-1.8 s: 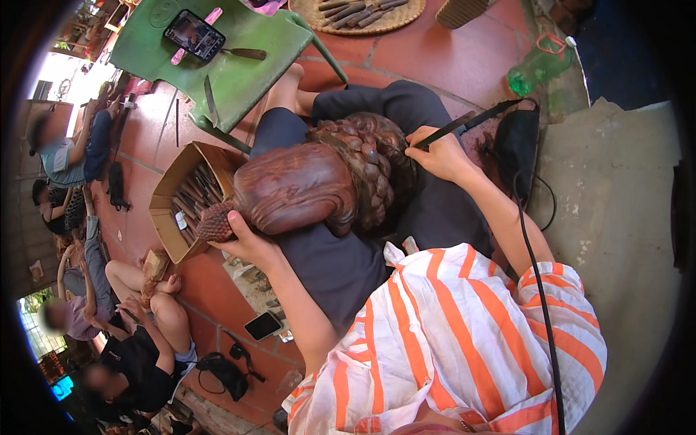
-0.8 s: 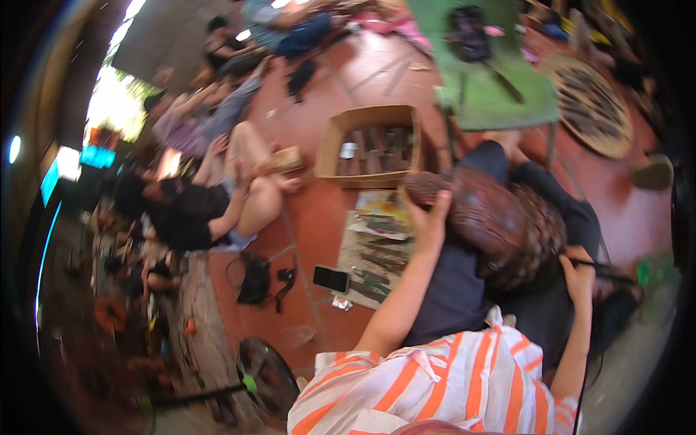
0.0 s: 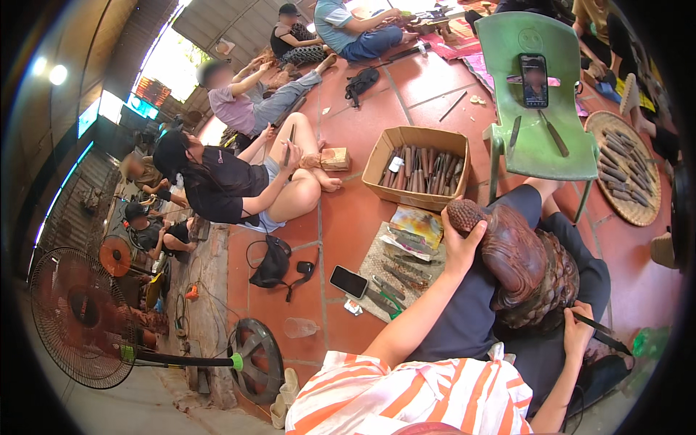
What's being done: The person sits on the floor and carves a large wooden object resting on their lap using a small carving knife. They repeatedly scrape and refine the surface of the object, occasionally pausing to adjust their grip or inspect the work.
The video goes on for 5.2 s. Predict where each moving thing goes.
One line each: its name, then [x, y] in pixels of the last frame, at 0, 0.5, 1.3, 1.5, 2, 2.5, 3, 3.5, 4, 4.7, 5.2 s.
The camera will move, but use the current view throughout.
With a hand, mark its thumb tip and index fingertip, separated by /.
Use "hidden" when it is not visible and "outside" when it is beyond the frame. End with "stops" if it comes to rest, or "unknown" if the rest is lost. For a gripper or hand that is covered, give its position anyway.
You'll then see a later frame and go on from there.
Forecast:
right hand: [567, 311]/[569, 310] [567, 311]/[570, 309] [566, 312]/[569, 310] [568, 312]/[570, 310] [567, 312]/[570, 310] [569, 310]/[571, 309] [574, 308]/[575, 308] [596, 299]/[595, 296] [597, 298]/[595, 296] unknown

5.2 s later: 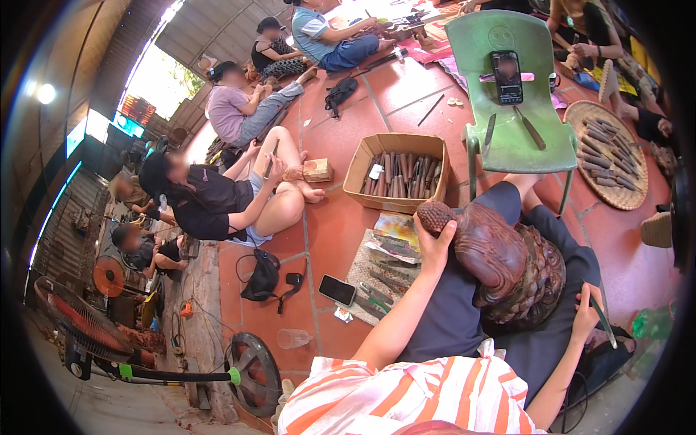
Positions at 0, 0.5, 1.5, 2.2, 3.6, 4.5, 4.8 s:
dark wooden Buddha statue: [501, 257] [500, 256] [499, 256] [493, 253] [513, 238] [521, 240] [521, 240]
long flat carving knife: [602, 318] [603, 318] [602, 317] [600, 321] [601, 321] [564, 323] [566, 320]
left hand: [454, 221]/[430, 201] [453, 221]/[429, 201] [451, 221]/[428, 202] [461, 219]/[443, 204] [526, 171]/[497, 150] [534, 187]/[517, 171] [534, 186]/[513, 171]
right hand: [588, 286]/[584, 285] [588, 286]/[584, 285] [587, 286]/[584, 286] [586, 287]/[583, 287] [585, 284]/[583, 283] [527, 306]/[530, 307] [528, 306]/[531, 305]

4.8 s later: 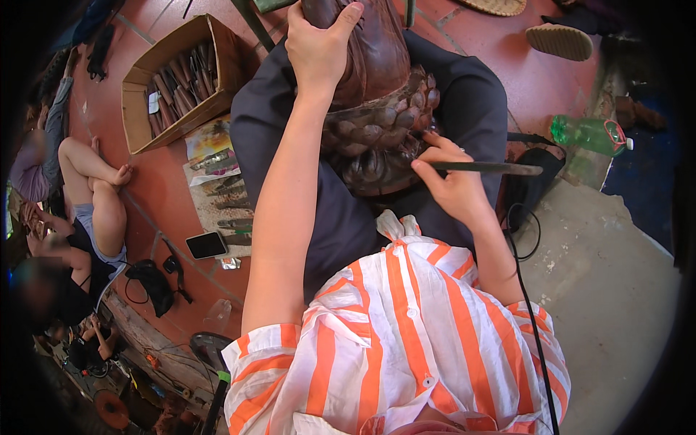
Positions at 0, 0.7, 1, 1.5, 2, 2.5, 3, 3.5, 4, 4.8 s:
dark wooden Buddha statue: [368, 82] [369, 82] [369, 81] [371, 82] [369, 81] [369, 80] [372, 69] stops
long flat carving knife: [484, 167] [494, 160] [496, 151] [478, 154] [488, 154] [488, 158] [493, 149] [467, 130] [467, 129] [465, 116]
left hand: [360, 2]/outside [364, 4]/[313, 0] [366, 5]/[319, 2] [365, 7]/[315, 2] [364, 6]/[313, 2] [363, 7]/[314, 3] [362, 9]/[314, 2] [364, 47]/[319, 34] [364, 47]/[321, 41] [362, 47]/[315, 45]
right hand: [420, 164]/[423, 159] [426, 161]/[428, 156] [426, 159]/[428, 154] [419, 160]/[422, 155] [422, 157]/[425, 154] [421, 160]/[425, 155] [432, 153]/[434, 155] [421, 155]/[430, 154] stops

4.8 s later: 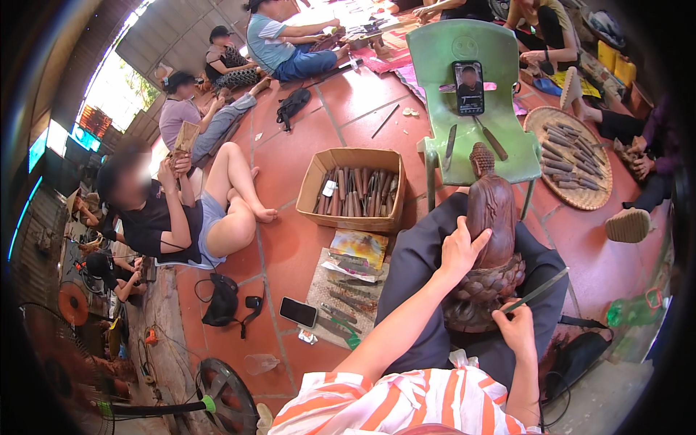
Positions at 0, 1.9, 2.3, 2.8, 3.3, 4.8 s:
long flat carving knife: [536, 291] [533, 279] stops

